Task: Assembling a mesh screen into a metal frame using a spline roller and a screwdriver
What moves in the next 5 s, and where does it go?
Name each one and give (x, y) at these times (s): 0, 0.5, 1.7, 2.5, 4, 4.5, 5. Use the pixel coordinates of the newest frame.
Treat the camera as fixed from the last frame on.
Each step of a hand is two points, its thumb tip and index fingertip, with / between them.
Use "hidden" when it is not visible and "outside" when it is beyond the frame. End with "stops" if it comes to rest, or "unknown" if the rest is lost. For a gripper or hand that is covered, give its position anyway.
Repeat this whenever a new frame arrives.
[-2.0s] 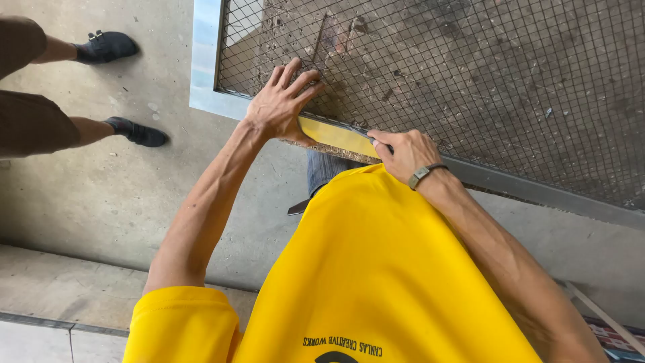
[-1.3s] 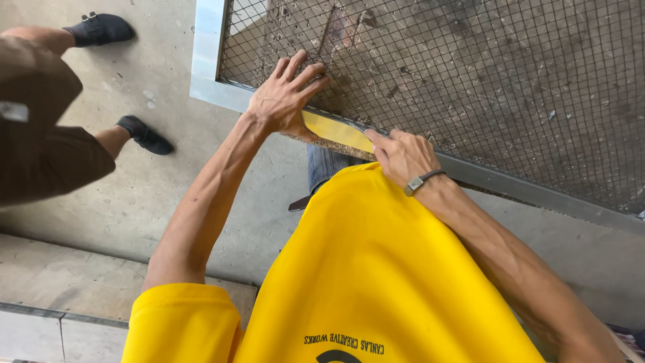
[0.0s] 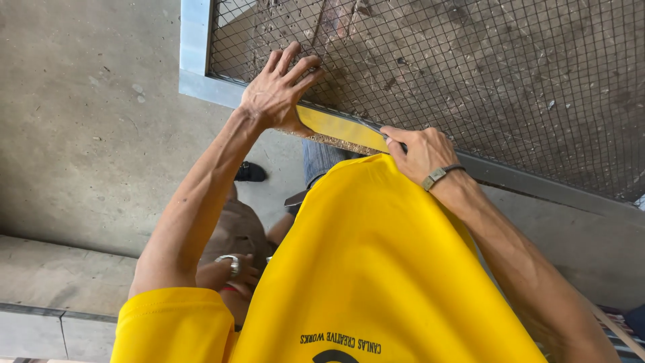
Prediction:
black-handled screwdriver: (384, 136) (378, 132) (395, 136) (385, 135) (404, 140) (398, 135) (404, 141)
left hand: (316, 141)/(325, 70) (314, 140)/(324, 71) (313, 141)/(324, 69) (313, 142)/(323, 70) (312, 140)/(322, 69) (313, 140)/(322, 70) (368, 158)/(386, 85)
right hand: (394, 140)/(384, 127) (388, 136)/(378, 127) (402, 141)/(394, 131) (397, 142)/(383, 128) (412, 145)/(402, 133) (410, 141)/(404, 134) (413, 148)/(400, 133)

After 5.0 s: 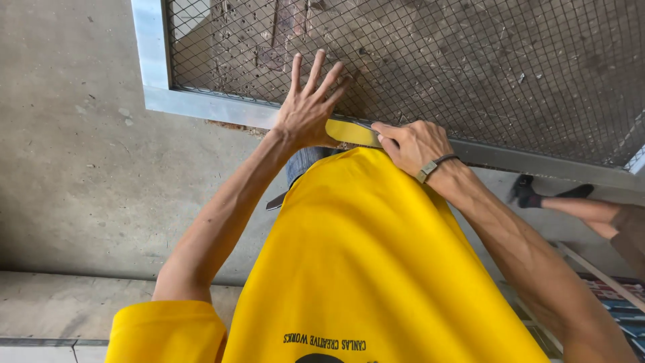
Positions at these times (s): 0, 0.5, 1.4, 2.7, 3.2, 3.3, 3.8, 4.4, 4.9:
black-handled screwdriver: (377, 132) (372, 130) (439, 125) (501, 75) (349, 104) (332, 103) (351, 95) (391, 81) (389, 148)
left hand: (346, 153)/(353, 79) (344, 150)/(350, 78) (342, 149)/(349, 79) (411, 101)/(409, 61) (360, 144)/(353, 121) (323, 162)/(317, 142) (273, 152)/(261, 116) (265, 12)/outside outside
right hand: (386, 137)/(372, 124) (382, 135)/(368, 125) (444, 134)/(439, 118) (496, 93)/(503, 80) (357, 120)/(348, 93) (341, 120)/(332, 94) (344, 115)/(353, 86) (377, 100)/(399, 83) (372, 157)/(396, 152)

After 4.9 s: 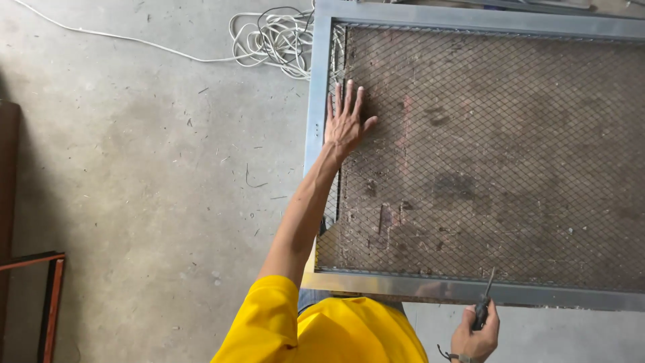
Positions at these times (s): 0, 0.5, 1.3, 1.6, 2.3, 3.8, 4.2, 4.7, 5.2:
black-handled screwdriver: (485, 299) (449, 306) (458, 245) (463, 178) (163, 185) (370, 43) outside outside outside
left hand: (377, 117)/(360, 86) (374, 124)/(360, 92) (378, 206)/(384, 176) (352, 256)/(351, 232) (165, 194)/(174, 195) outside outside unknown
right hand: (472, 309)/(492, 303) (435, 315)/(455, 310) (446, 256)/(463, 246) (454, 195)/(469, 175) (226, 226)/(229, 209) (374, 30)/(374, 34) outside outside outside

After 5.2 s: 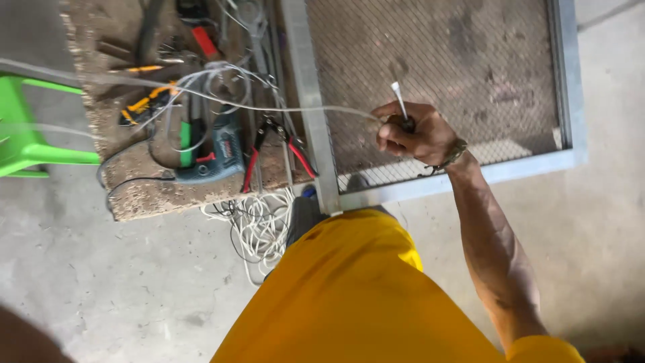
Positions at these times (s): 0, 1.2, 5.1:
black-handled screwdriver: (404, 113) (493, 168) (630, 181)
long grey spline cord: (272, 109) (313, 155) (360, 85)
left hand: (108, 65)/(97, 23) (397, 183)/(401, 183) outside
right hand: (380, 130)/(373, 119) (481, 175)/(479, 171) (613, 181)/(600, 167)

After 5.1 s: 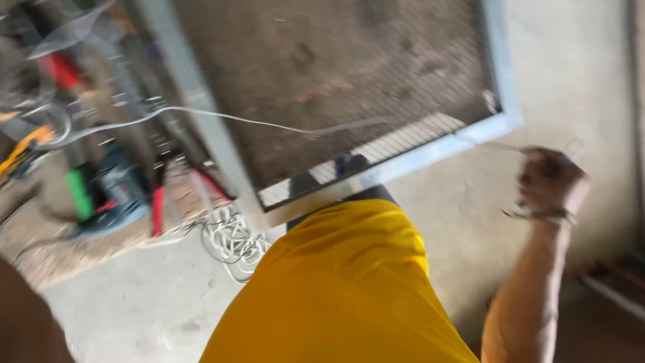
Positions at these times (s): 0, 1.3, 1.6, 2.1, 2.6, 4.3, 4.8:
black-handled screwdriver: (554, 161) (530, 113) (544, 125) (536, 118) (517, 103) (514, 97) (418, 106)
long grey spline cord: (242, 119) (326, 126) (316, 121) (324, 117) (320, 116) (293, 121) (293, 121)
left hand: (151, 42)/(152, 12) (492, 110)/(493, 112) (481, 107)/(479, 113) (482, 107)/(480, 104) (480, 103)/(480, 102) (416, 93)/(407, 75) (131, 75)/(118, 80)
right hand: (538, 163)/(526, 148) (516, 121)/(513, 122) (530, 130)/(524, 130) (520, 124)/(521, 117) (502, 116)/(511, 101) (496, 113)/(507, 106) (410, 114)/(405, 93)

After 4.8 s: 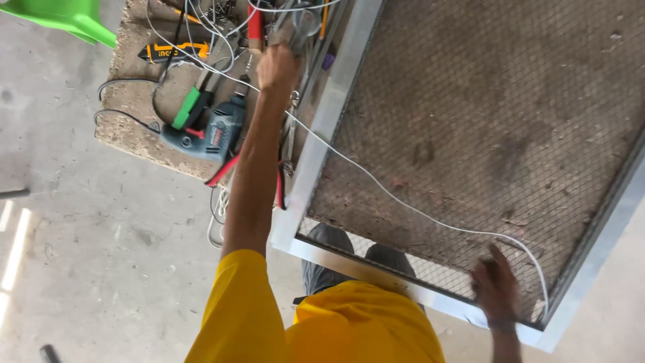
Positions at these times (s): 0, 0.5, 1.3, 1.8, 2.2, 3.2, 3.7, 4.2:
black-handled screwdriver: (490, 266) (293, 94) hidden hidden hidden hidden hidden hidden
long grey spline cord: (378, 184) (378, 184) (378, 184) (406, 204) (396, 201) (390, 204) (393, 203) (385, 201)
grey spline roller: (297, 36) (223, 57) (492, 307) (542, 355) (542, 341) (546, 324) (556, 352) (582, 352)
left hand: (298, 58)/(285, 53) (239, 86)/(231, 95) (449, 270)/(445, 269) (538, 299)/(540, 295) (534, 298)/(533, 295) (546, 297)/(535, 293) (540, 296)/(541, 292) (527, 287)/(541, 283)
right hand: (478, 266)/(487, 246) (287, 113)/(294, 88) (482, 311)/(488, 300) (541, 362)/(546, 352) (544, 355)/(551, 338) (539, 340)/(552, 328) outside/(564, 349) outside/(579, 349)

